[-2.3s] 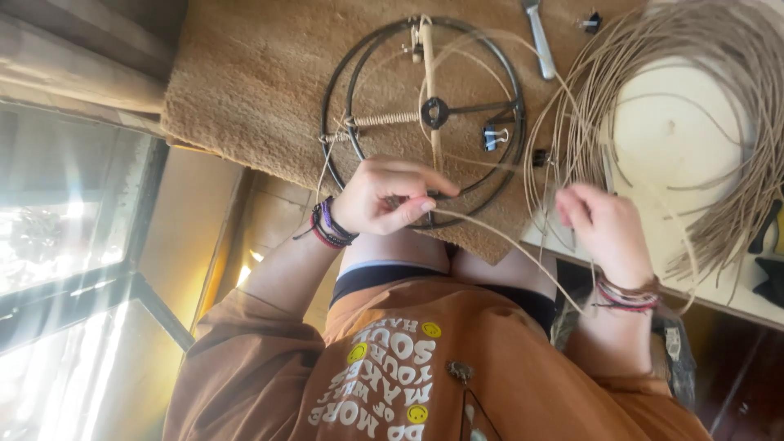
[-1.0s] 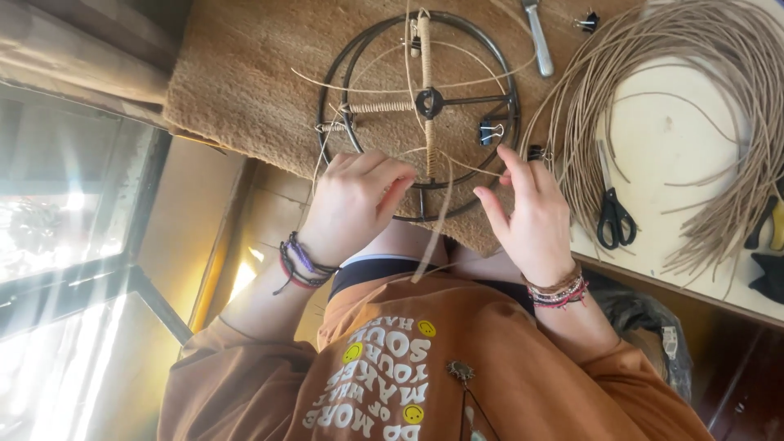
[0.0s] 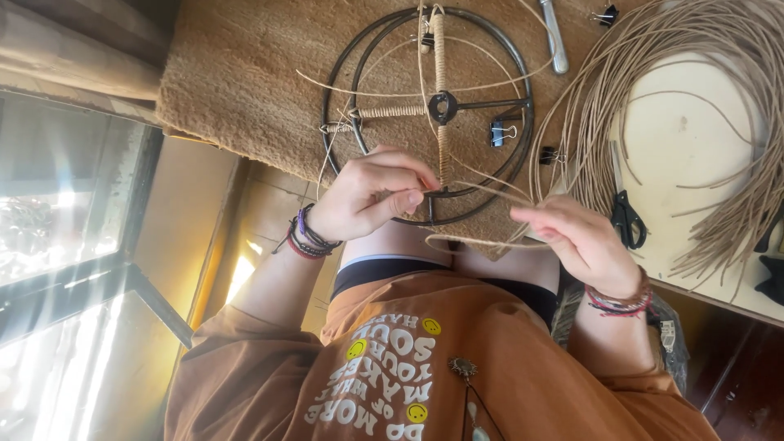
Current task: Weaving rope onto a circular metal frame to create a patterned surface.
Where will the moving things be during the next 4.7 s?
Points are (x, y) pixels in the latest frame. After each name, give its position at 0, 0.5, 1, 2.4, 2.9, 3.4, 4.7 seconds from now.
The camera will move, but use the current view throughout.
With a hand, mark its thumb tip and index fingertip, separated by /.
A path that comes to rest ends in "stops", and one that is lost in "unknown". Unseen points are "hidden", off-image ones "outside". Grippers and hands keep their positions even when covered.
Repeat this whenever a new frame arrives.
circular metal frame: (430, 115) (430, 115) (431, 113) (422, 80) (421, 92) stops
tan rope strand: (484, 187) (493, 195) (470, 242) (491, 189) (482, 185) (482, 186) (493, 187)
left hand: (422, 191)/(413, 213) (420, 190)/(407, 211) (422, 183)/(410, 203) (405, 170)/(406, 189) (411, 169)/(403, 197) (410, 167)/(400, 196) (413, 156)/(417, 184)
right hand: (546, 228)/(518, 210) (541, 173)/(523, 163) (450, 189)/(459, 185) (473, 170)/(465, 156) (450, 141)/(448, 152) (451, 151)/(455, 158) (451, 189)/(447, 174)

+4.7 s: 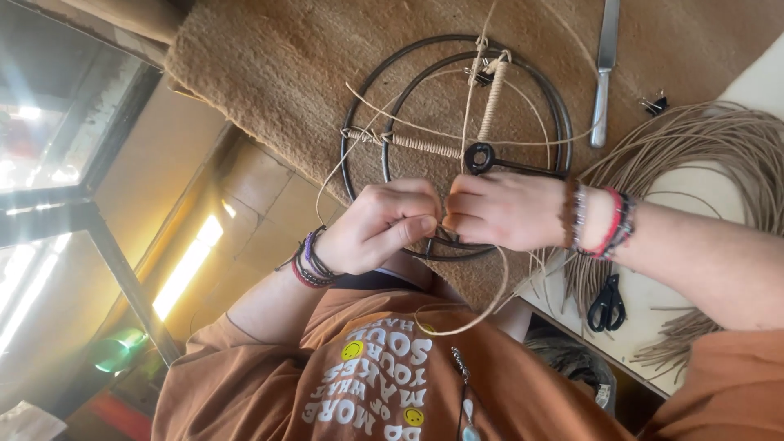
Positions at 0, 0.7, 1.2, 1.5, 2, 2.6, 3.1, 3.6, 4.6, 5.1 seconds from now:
circular metal frame: (458, 148) (460, 142) (466, 148) (474, 157) (477, 162) (463, 159) (463, 153) (469, 157) (461, 156) (462, 154)
tan rope strand: (502, 260) (506, 264) (458, 228) (477, 213) (491, 224) (524, 222) (514, 185) (540, 213) (515, 208) (482, 187)
left hand: (435, 217)/(430, 242) (434, 216)/(422, 241) (448, 209)/(454, 241) (487, 206)/(479, 237) (429, 205)/(448, 210) (423, 237)/(412, 225) (446, 253)/(413, 223) (495, 246)/(471, 235) (466, 203)/(439, 216) (398, 110)/(436, 120)
right hand: (455, 240)/(455, 223) (470, 220)/(478, 225) (455, 237)/(471, 226) (460, 225)/(470, 226) (516, 239)/(490, 235) (456, 264)/(455, 238) (453, 223)/(452, 222) (507, 233)/(489, 229) (445, 254)/(430, 230) (451, 240)/(439, 236)

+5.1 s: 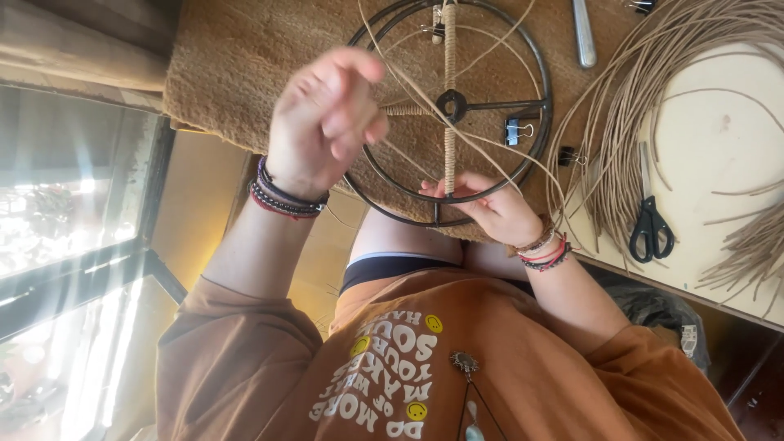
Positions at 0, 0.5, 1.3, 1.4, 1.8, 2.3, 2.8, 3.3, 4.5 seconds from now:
tan rope strand: (459, 132) (507, 193) (470, 133) (475, 127) (463, 84) (455, 165) (452, 177) (450, 173) (465, 172)
left hand: (337, 73)/(378, 72) (405, 149)/(479, 85) (508, 68)/(503, 77) unknown
right hand: (454, 198)/(442, 197) (450, 190)/(442, 197) (457, 189)/(443, 194) (458, 187)/(445, 194) (481, 185)/(470, 187) (510, 181)/(505, 170) (444, 183)/(434, 175) (445, 185)/(445, 186) (457, 188)/(468, 164)

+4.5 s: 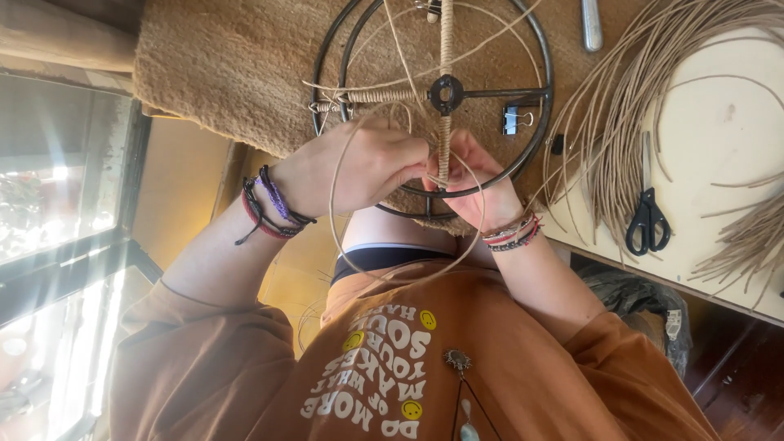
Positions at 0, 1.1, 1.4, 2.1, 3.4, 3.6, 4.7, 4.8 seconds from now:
tan rope strand: (459, 165) (393, 188) (391, 190) (480, 186) (540, 235) (523, 259) (481, 188) (476, 187)
left hand: (433, 169)/(416, 173) (417, 106)/(409, 107) (422, 107)/(416, 118) (476, 188)/(463, 179) (432, 245)/(429, 241) (416, 221)/(422, 225) (429, 183)/(417, 187) (429, 181)/(417, 184)
right hand: (451, 180)/(462, 155) (452, 188)/(468, 190) (453, 185)/(484, 175) (506, 161)/(512, 156) (638, 222)/(612, 224) (559, 215)/(559, 215) (467, 213)/(454, 204) (452, 214)/(440, 203)

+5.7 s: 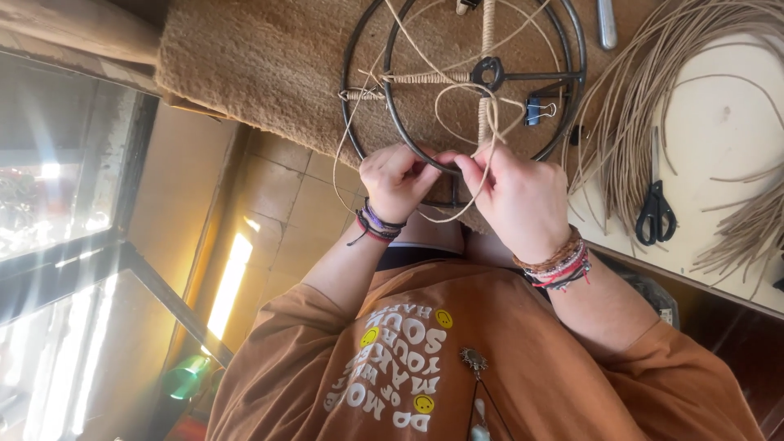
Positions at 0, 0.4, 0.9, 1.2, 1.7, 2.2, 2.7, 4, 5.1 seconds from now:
circular metal frame: (466, 81) (468, 80) (469, 77) (475, 82) (479, 82) (476, 79) (483, 78) (478, 82) (470, 80)
tan rope strand: (492, 141) (496, 138) (500, 160) (488, 142) (487, 137) (486, 116) (497, 113) (489, 160) (487, 158)
left hand: (448, 155)/(433, 163) (455, 148)/(440, 156) (444, 224)/(474, 217) (483, 158)/(474, 149) (479, 148)/(471, 150) (477, 135)/(466, 143) (486, 135)/(478, 136) (497, 211)/(489, 209) (482, 218)/(476, 211)
right hand: (461, 157)/(483, 166) (461, 152)/(462, 150) (479, 147)/(474, 154) (488, 141)/(479, 143) (474, 173)/(489, 146) (483, 140)/(493, 141) (468, 171)/(496, 158) (561, 116)/(568, 100) (494, 190)/(517, 210)

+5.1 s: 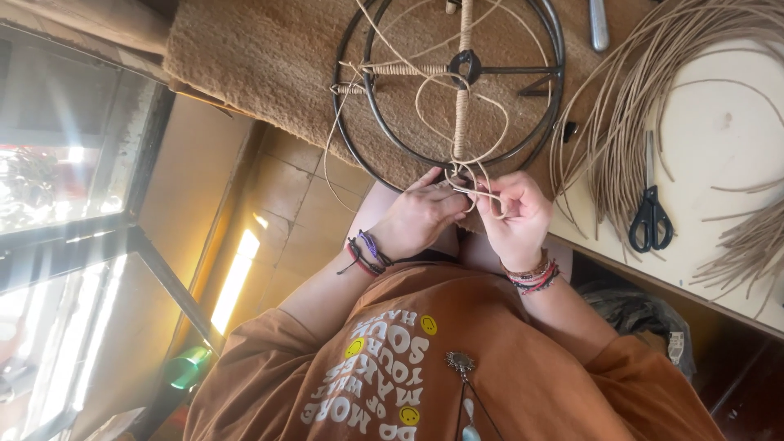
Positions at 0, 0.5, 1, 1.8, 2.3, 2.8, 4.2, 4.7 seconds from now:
tan rope strand: (472, 159) (472, 161) (471, 159) (451, 88) (428, 78) (547, 120) (508, 122) (497, 145)
left hand: (466, 219)/(462, 212) (466, 219)/(460, 214) (452, 217)/(464, 204) (401, 68)/(426, 46) (426, 154)/(418, 119) (430, 119)/(430, 118) (301, 166)/(294, 178) (482, 146)/(450, 147)
right hand: (477, 190)/(499, 211) (459, 174)/(483, 195) (449, 179)/(469, 158) (535, 182)/(535, 181) (515, 126)/(504, 102) (645, 108)/(645, 133) (539, 198)/(533, 189) (517, 151)/(520, 151)

